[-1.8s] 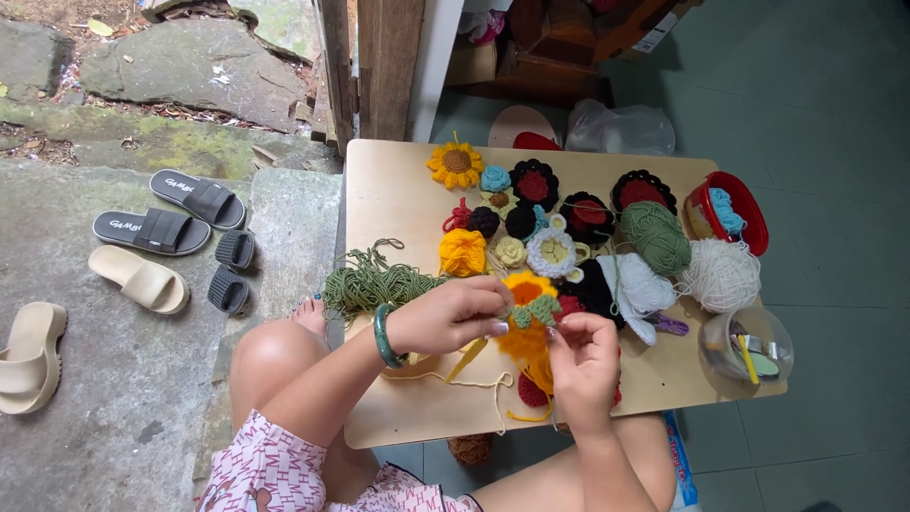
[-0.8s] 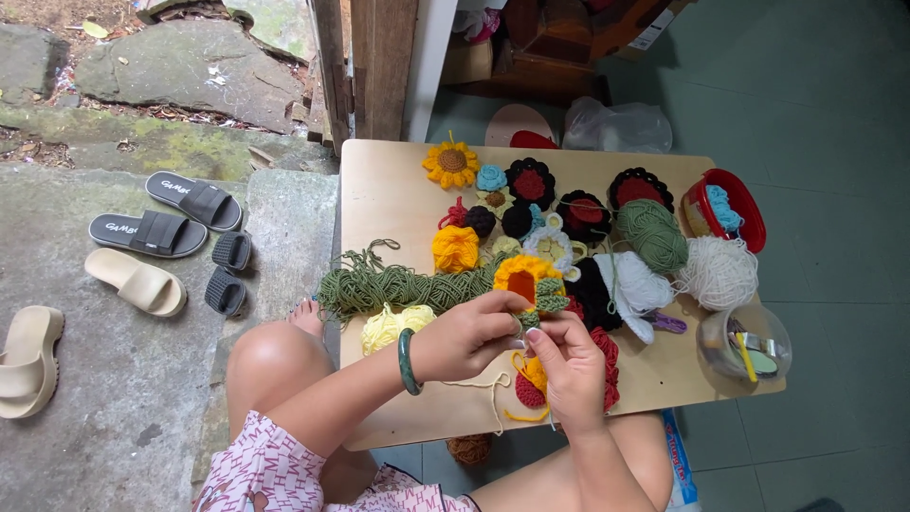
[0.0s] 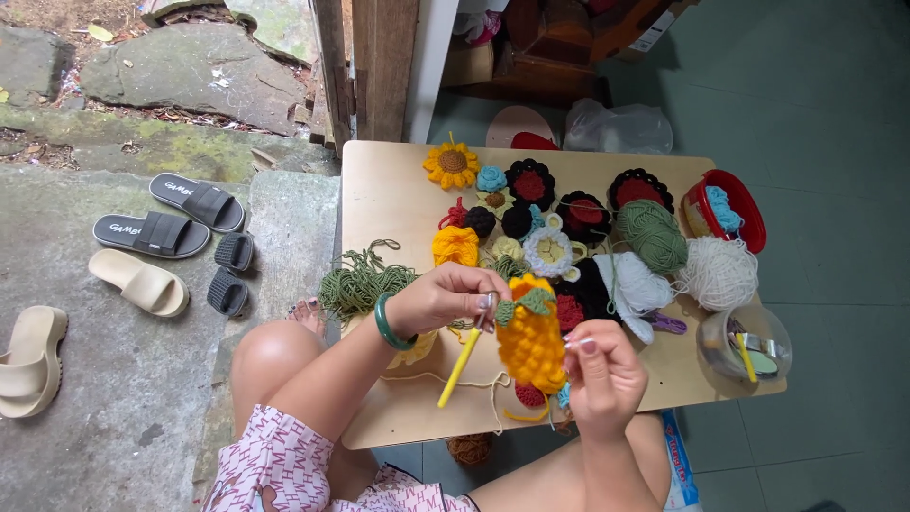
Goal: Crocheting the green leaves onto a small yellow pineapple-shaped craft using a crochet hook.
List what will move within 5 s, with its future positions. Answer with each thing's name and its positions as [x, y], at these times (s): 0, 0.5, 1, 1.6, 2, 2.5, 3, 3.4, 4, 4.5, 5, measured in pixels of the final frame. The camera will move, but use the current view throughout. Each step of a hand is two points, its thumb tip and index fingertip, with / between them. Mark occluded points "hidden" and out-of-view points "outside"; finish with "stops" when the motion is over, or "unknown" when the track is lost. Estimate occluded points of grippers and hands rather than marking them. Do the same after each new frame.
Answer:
yellow crocheted pineapple with green leaves: [530, 333] [497, 398] [511, 407] [505, 403] [537, 322] [546, 319] [548, 317] [552, 319] [542, 319] [537, 327] [506, 378]
yellow-handled crochet hook: [461, 364] [434, 393] [436, 389] [427, 392] [463, 355] hidden hidden hidden hidden [482, 366] [458, 387]
left hand: [486, 305]/[488, 313] [485, 349]/[492, 356] [481, 368]/[478, 375] [472, 394]/[465, 388] [493, 343]/[487, 338] [525, 368]/[512, 363] [520, 372]/[520, 374] [519, 368]/[527, 370] [533, 368]/[532, 366] [503, 306]/[500, 319] [502, 330]/[496, 341]
right hand: [585, 346]/[577, 354] [551, 376]/[528, 379] [577, 374]/[543, 388] [570, 406]/[544, 403] [517, 371]/[569, 282] [536, 321]/[561, 263] [516, 318]/[547, 266] [534, 338]/[560, 303] [512, 337]/[559, 295] [554, 365]/[569, 329] [538, 376]/[526, 353]

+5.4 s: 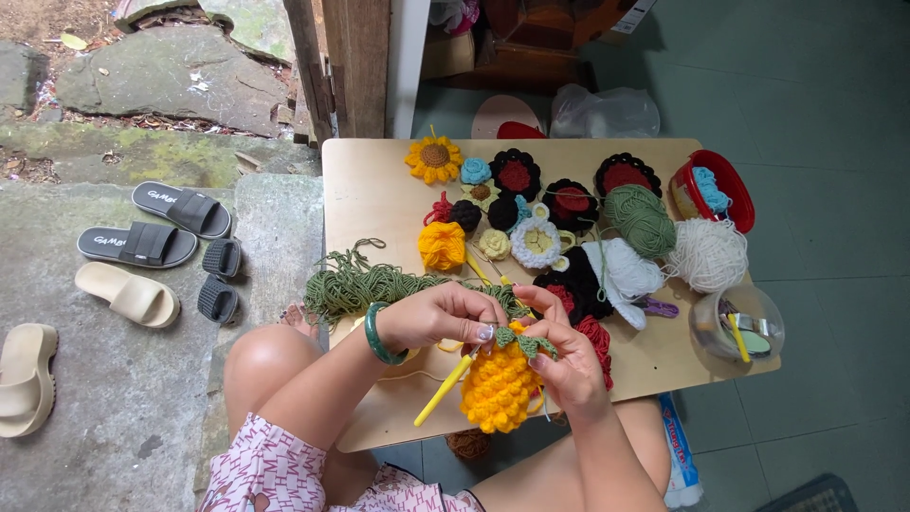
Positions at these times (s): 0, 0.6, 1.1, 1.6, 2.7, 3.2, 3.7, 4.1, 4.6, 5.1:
yellow crocheted pineapple with green leaves: [502, 380] [510, 381] [494, 323] [507, 338] [516, 330] [577, 319] [577, 325] [755, 303] [569, 344] [508, 316]
yellow-handled crochet hook: [445, 388] [460, 391] [494, 334] [544, 319] [565, 326] [637, 327] [640, 318] outside [627, 327] [590, 327]
left hand: [491, 336]/[486, 346] [497, 345]/[494, 355] [497, 298]/[495, 302] [502, 311]/[518, 296] [477, 312]/[494, 310] [481, 307]/[513, 293] [543, 281]/[614, 251] [908, 138]/[865, 174] [503, 312]/[530, 248] [497, 328]/[474, 305]
right hand: [531, 363]/[518, 354] [542, 362]/[521, 356] [489, 351]/[522, 319] [535, 333]/[549, 308] [567, 341]/[566, 308] [636, 343]/[650, 316] [636, 335]/[652, 304] [908, 305]/[880, 316] [630, 349]/[644, 306] [535, 331]/[528, 299]

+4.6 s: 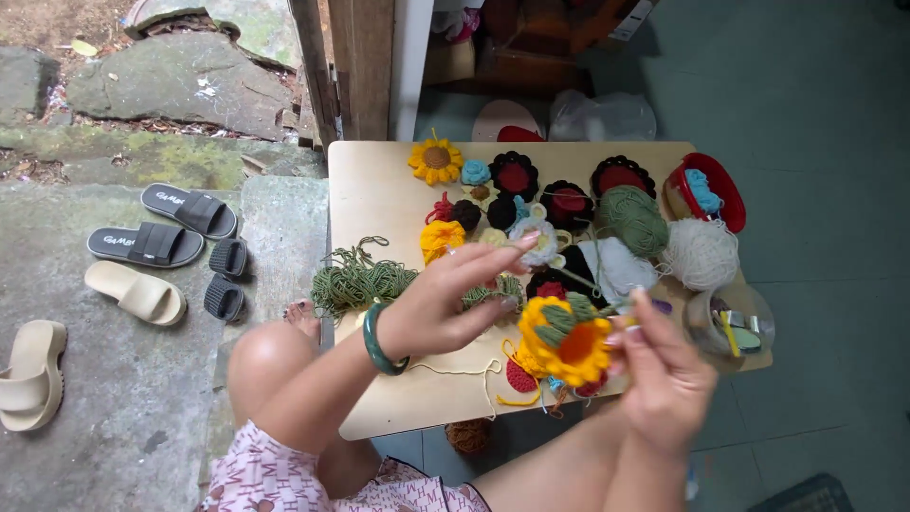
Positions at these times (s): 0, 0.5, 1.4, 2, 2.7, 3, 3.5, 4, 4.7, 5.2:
yellow crocheted pineapple with green leaves: [569, 338] [510, 313] [503, 311] [478, 353] [473, 354] [477, 355] [471, 351] [476, 349] [480, 351] [485, 350]
yellow-handled crochet hook: [626, 321] [590, 322] [534, 323] [519, 328] [517, 336] [521, 341] [516, 346] [515, 343] stops
left hand: [505, 305]/[531, 241] [499, 323]/[477, 299] [478, 312]/[498, 289] [489, 325]/[501, 301] [485, 331]/[501, 312] [492, 329]/[504, 311] [485, 331]/[499, 317] [483, 333]/[497, 319] [494, 328]/[505, 313] [489, 325]/[507, 294]
right hand: [628, 343]/[642, 301] [536, 328]/[529, 296] [536, 333]/[532, 300] [527, 335]/[516, 305] [525, 343]/[516, 318] [529, 349]/[520, 322] [533, 371]/[508, 333] [536, 369]/[507, 329] [521, 352]/[509, 319] [515, 347]/[515, 317]

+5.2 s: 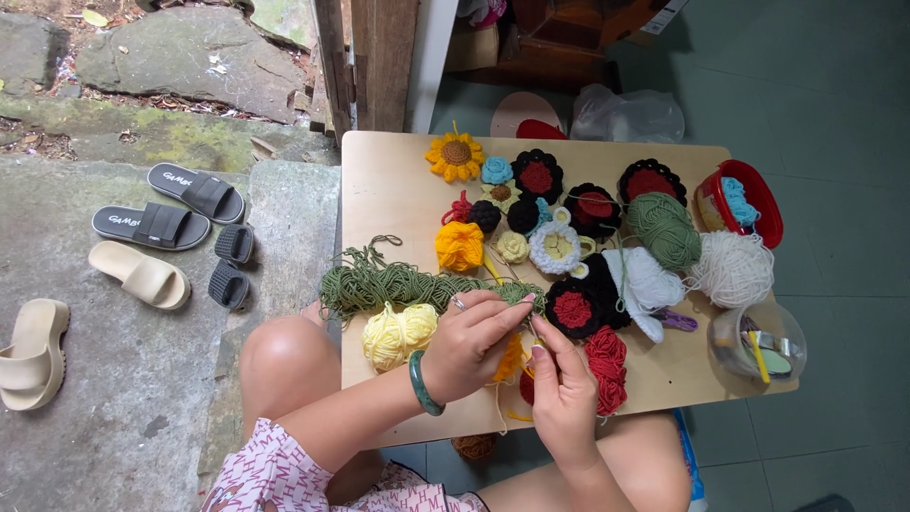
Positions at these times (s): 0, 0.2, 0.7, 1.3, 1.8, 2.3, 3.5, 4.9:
left hand: [510, 331]/[532, 301] [512, 333]/[527, 308] [514, 330]/[522, 308] [502, 322]/[516, 312] [504, 329]/[522, 317] [512, 335]/[524, 321] [500, 333]/[518, 321] [515, 355]/[529, 333]
right hand: [535, 354]/[536, 323] [534, 352]/[533, 321] [535, 351]/[537, 322] [543, 363]/[527, 322] [543, 365]/[534, 331] [540, 371]/[534, 337] [548, 369]/[535, 344] [540, 376]/[530, 342]

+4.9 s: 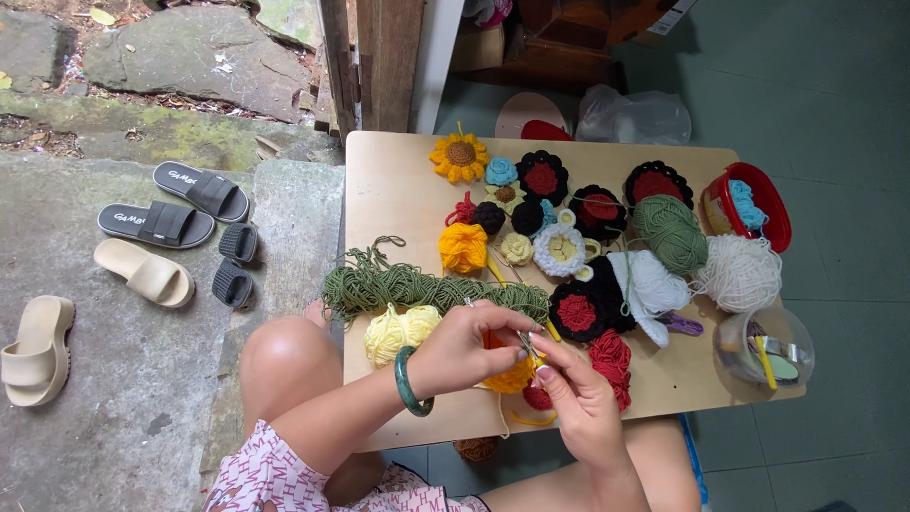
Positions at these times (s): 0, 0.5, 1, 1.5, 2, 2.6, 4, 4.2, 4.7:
yellow crocheted pineapple with green leaves: [508, 364] [507, 376] [516, 365] [509, 364] [495, 367] [498, 363] [501, 362] [490, 358] [483, 357]
yellow-handled crochet hook: [537, 360] [547, 363] [554, 355] [549, 360] [535, 357] [525, 344] [535, 346] [524, 338] [532, 354]
left hand: [517, 356]/[531, 334] [520, 357]/[545, 332] [525, 350]/[541, 315] [515, 348]/[535, 322] [506, 348]/[528, 328] [500, 342]/[524, 323] [508, 335]/[521, 306] [501, 328]/[514, 307] [506, 344]/[518, 322]
right hand: [542, 377]/[532, 343] [554, 381]/[546, 351] [561, 364]/[558, 334] [556, 377]/[544, 350] [567, 395]/[531, 355] [562, 386]/[530, 340] [536, 360]/[532, 332] [544, 362]/[526, 325] [534, 374]/[522, 341]

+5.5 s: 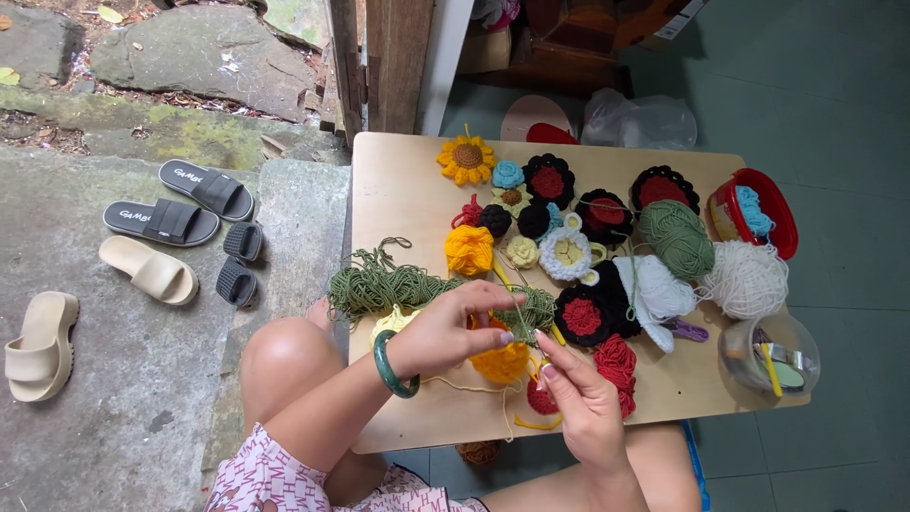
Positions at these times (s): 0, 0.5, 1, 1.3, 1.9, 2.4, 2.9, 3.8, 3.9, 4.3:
left hand: [505, 340]/[525, 302] [504, 353]/[542, 315] [514, 338]/[527, 292] [512, 334]/[525, 295] [504, 335]/[526, 306] [501, 336]/[524, 308] [503, 339]/[526, 313] [506, 336]/[525, 298] stops

